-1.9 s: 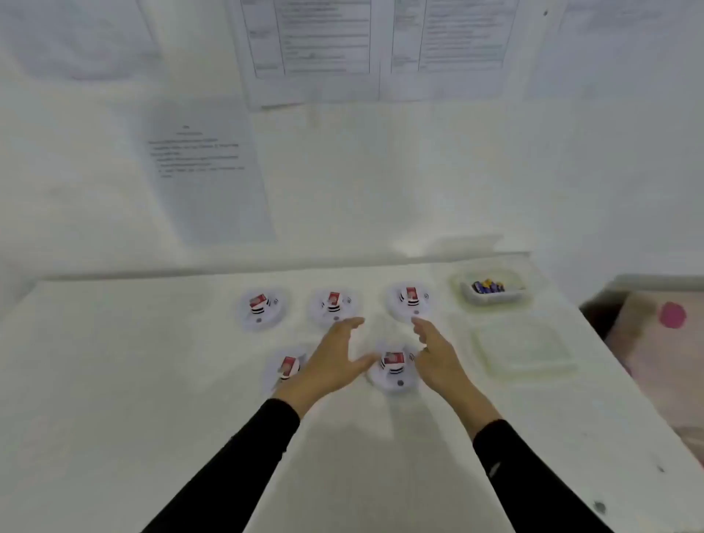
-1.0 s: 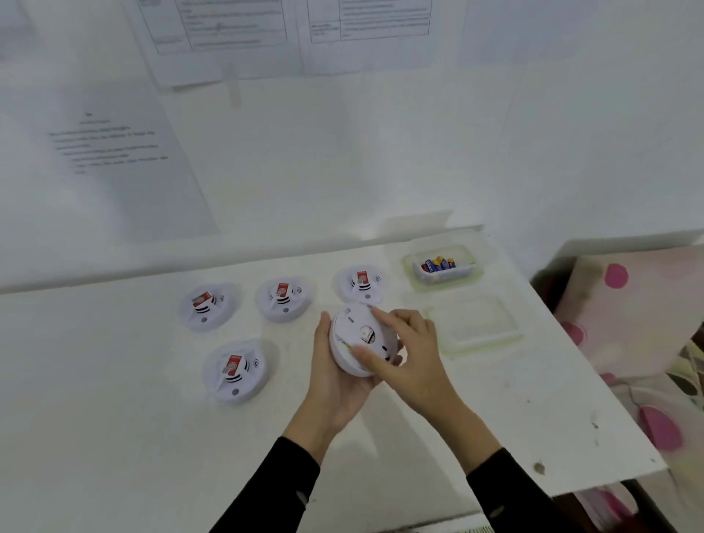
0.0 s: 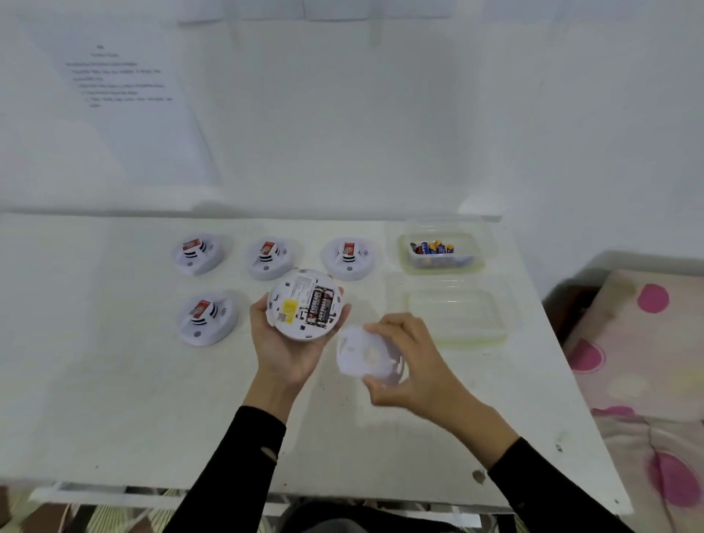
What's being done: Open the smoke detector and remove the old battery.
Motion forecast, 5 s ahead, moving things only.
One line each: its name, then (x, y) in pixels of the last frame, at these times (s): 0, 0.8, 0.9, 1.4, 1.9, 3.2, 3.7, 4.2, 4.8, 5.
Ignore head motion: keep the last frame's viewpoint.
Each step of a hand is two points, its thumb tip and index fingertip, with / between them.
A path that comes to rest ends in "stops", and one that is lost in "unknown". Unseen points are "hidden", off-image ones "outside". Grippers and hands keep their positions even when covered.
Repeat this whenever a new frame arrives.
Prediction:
round white smoke detector: (305, 304) (342, 289) (345, 285) (357, 268) (355, 272) (362, 274) (356, 273) (343, 270) (317, 308) (320, 310)
white plastic mounting plate cover: (367, 355) (367, 387) (367, 387) (367, 387) (367, 387) (367, 387) (367, 387) (367, 387) (347, 337) (352, 329)
black AA battery: (327, 307) (364, 294) (367, 290) (379, 270) (428, 313) hidden (424, 314) stops
black AA battery: (315, 304) (354, 291) (356, 287) (368, 272) (365, 274) (374, 276) (451, 288) (442, 302) (433, 317) (433, 317)
left hand: (282, 293)/(313, 273) (313, 264)/(346, 255) (317, 259)/(348, 248) (332, 242)/(360, 234) (326, 251)/(360, 243) (335, 250)/(370, 249) (330, 252)/(363, 246) (309, 248)/(354, 248) (301, 296)/(302, 295) (304, 289)/(309, 289)
right hand: (365, 381)/(366, 329) (393, 286)/(371, 279) (396, 280)/(375, 274) (378, 261)/(387, 260) (429, 300)/(426, 298) (377, 294)/(364, 261) (456, 273)/(452, 286) (409, 293)/(405, 292) (355, 344)/(347, 341) (357, 338)/(350, 330)

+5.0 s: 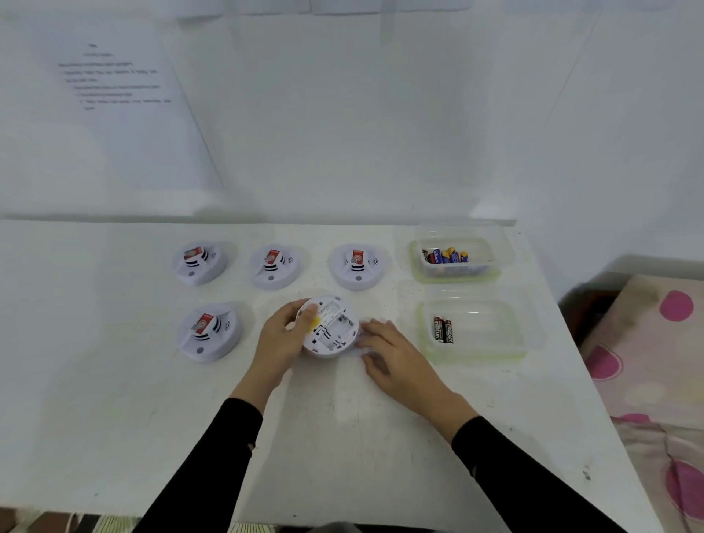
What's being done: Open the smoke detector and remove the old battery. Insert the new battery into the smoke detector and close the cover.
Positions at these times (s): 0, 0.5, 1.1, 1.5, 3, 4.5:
round white smoke detector: (209, 331) (209, 331) (203, 327) (206, 310) (346, 301) (391, 307)
black AA battery: hidden hidden hidden hidden (367, 303) (415, 310)
black AA battery: hidden hidden hidden hidden (356, 301) (402, 308)
left hand: (311, 303)/(317, 302) (322, 297)/(327, 295) (232, 338)/(192, 298) (215, 309)/(198, 286) (323, 285)/(348, 261) (365, 275)/(389, 271)
right hand: (367, 354)/(360, 346) (375, 355)/(365, 343) (249, 318)/(245, 310) (244, 305)/(240, 290) (394, 419)/(399, 370) (428, 289)/(420, 293)

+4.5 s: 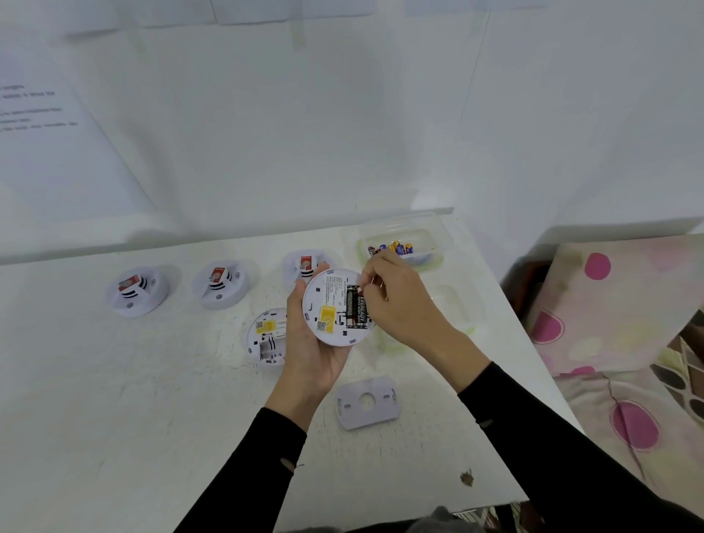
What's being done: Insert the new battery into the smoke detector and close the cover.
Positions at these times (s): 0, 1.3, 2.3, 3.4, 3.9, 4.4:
round white smoke detector: (339, 308) (342, 303) (332, 296) (256, 313) (117, 347) (125, 362)
white plastic mounting plate cover: (367, 401) (367, 401) (367, 401) (312, 418) (201, 404) (190, 370)
black AA battery: (362, 307) hidden (413, 322) stops
black AA battery: (351, 307) (354, 301) (425, 265) (432, 320) stops
left hand: (308, 280)/(335, 273) (311, 275)/(334, 270) (302, 275)/(337, 264) (254, 317)/(266, 292) (95, 334)/(123, 330) (110, 338)/(126, 345)
right hand: (371, 284)/(365, 290) (364, 318)/(355, 292) (432, 262)/(420, 250) (336, 438)/(314, 432) (209, 425)/(192, 426) (186, 380)/(189, 351)

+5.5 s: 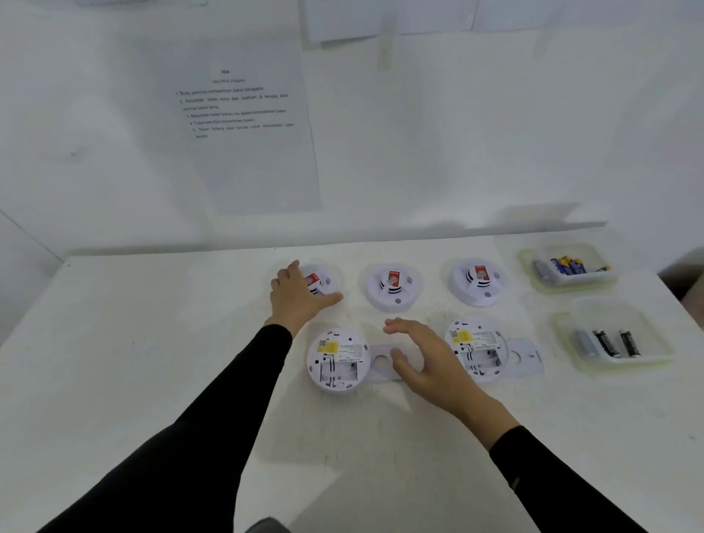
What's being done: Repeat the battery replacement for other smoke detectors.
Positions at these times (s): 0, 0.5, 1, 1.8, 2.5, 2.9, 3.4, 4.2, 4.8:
round white smoke detector: (315, 284) (445, 287) (544, 303) (538, 308) (570, 316) (562, 309) (568, 304) (571, 307) (577, 312)
white plastic mounting plate cover: hidden (460, 283) (572, 300) (613, 428) (642, 428) stops
blue and yellow AA battery: hidden hidden hidden (578, 316) (616, 327) (623, 319) (618, 337) hidden hidden
black AA battery: hidden hidden hidden (576, 314) (607, 323) (598, 314) (606, 309) (610, 312) (622, 317)
left hand: (341, 295)/(295, 263) (421, 257)/(465, 258) (532, 271)/(565, 273) (545, 295)/(557, 274) (573, 288)/(584, 279) (558, 285)/(582, 276) (599, 283)/(572, 266) (563, 282)/(599, 277) (580, 284)/(589, 280)
right hand: (393, 352)/(384, 328) (459, 311)/(469, 255) (567, 324)/(572, 274) (625, 455)/(598, 399) (651, 310)/(628, 309) (633, 307)/(644, 309) (625, 318)/(610, 318) (615, 336)/(619, 292) (626, 343)/(636, 294)

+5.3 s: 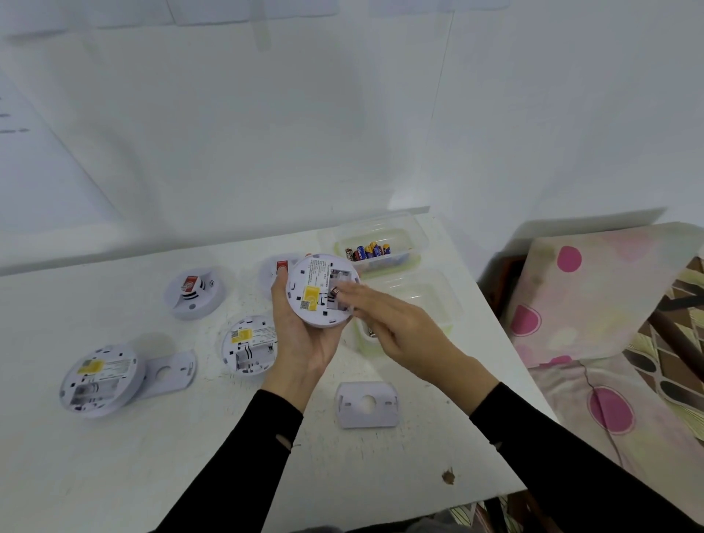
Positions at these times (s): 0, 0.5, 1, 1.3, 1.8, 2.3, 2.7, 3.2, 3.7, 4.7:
round white smoke detector: (322, 290) (316, 292) (295, 296) (264, 306) (70, 310) (50, 307) (87, 312) (73, 306) (71, 312) (71, 312)
round white smoke detector: (194, 292) (194, 292) (194, 292) (194, 292) (194, 292) (194, 292) (194, 292) (187, 283) (209, 292) (283, 295)
white plastic mounting plate cover: (367, 404) (367, 404) (363, 406) (337, 389) (160, 318) (100, 315) (124, 314) stops
white plastic mounting plate cover: hidden hidden hidden hidden hidden hidden hidden hidden (190, 284) (340, 375)
black AA battery: (336, 295) (408, 319) (432, 314) stops
left hand: (289, 270)/(329, 262) (289, 272)/(317, 261) (261, 281)/(299, 268) (221, 293)/(266, 276) (34, 297)/(71, 285) (23, 285)/(40, 301) (69, 290)/(70, 306) (67, 275)/(63, 272) (158, 260)/(215, 260) (249, 275)/(279, 258)
right hand: (362, 308)/(341, 289) (401, 292)/(406, 295) (358, 430)/(350, 401) (332, 413)/(323, 379) (142, 341)/(138, 302) (87, 327)/(92, 296) (125, 304)/(136, 266) (156, 311)/(155, 248) (164, 308)/(178, 244) (350, 407)/(339, 351)

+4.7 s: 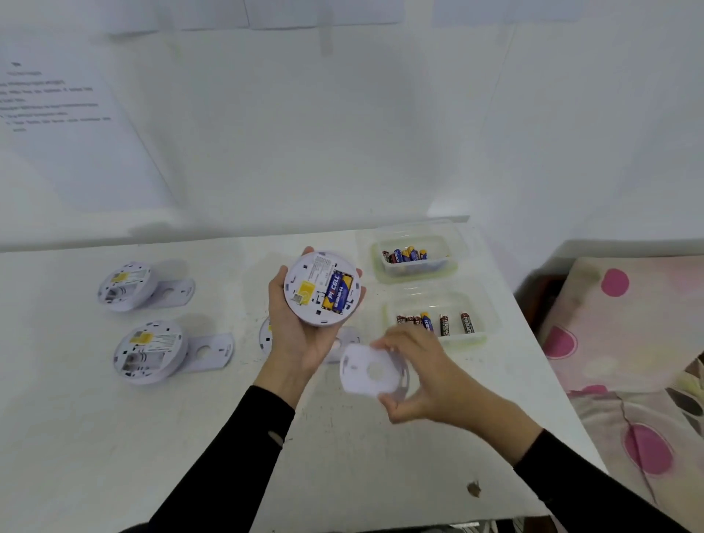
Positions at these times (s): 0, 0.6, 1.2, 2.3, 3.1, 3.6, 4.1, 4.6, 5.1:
round white smoke detector: (322, 288) (341, 295) (362, 303) (361, 292) (352, 286) (348, 289) (314, 286) (237, 274) (219, 264)
white plastic mounting plate cover: (373, 371) (374, 393) (374, 393) (374, 393) (374, 393) (374, 393) (370, 396) (303, 305) (252, 274)
blue and yellow AA battery: (343, 293) (364, 301) (384, 305) hidden hidden hidden (445, 324) stops
blue and yellow AA battery: (332, 290) (353, 297) (374, 304) (375, 292) (370, 288) (430, 313) (433, 304) stops
left hand: (295, 266)/(323, 252) (314, 270)/(348, 265) (346, 270)/(369, 263) (338, 260)/(363, 252) (331, 257)/(356, 248) (327, 262)/(353, 255) (288, 263)/(319, 257) (230, 273)/(246, 256) (203, 249)/(202, 256)
right hand: (381, 403)/(373, 347) (385, 295)/(376, 285) (398, 281)/(387, 287) (384, 303)/(375, 272) (398, 306)/(372, 287) (432, 296)/(435, 295) (367, 419)/(359, 382) (299, 325)/(294, 290) (253, 287)/(257, 263)

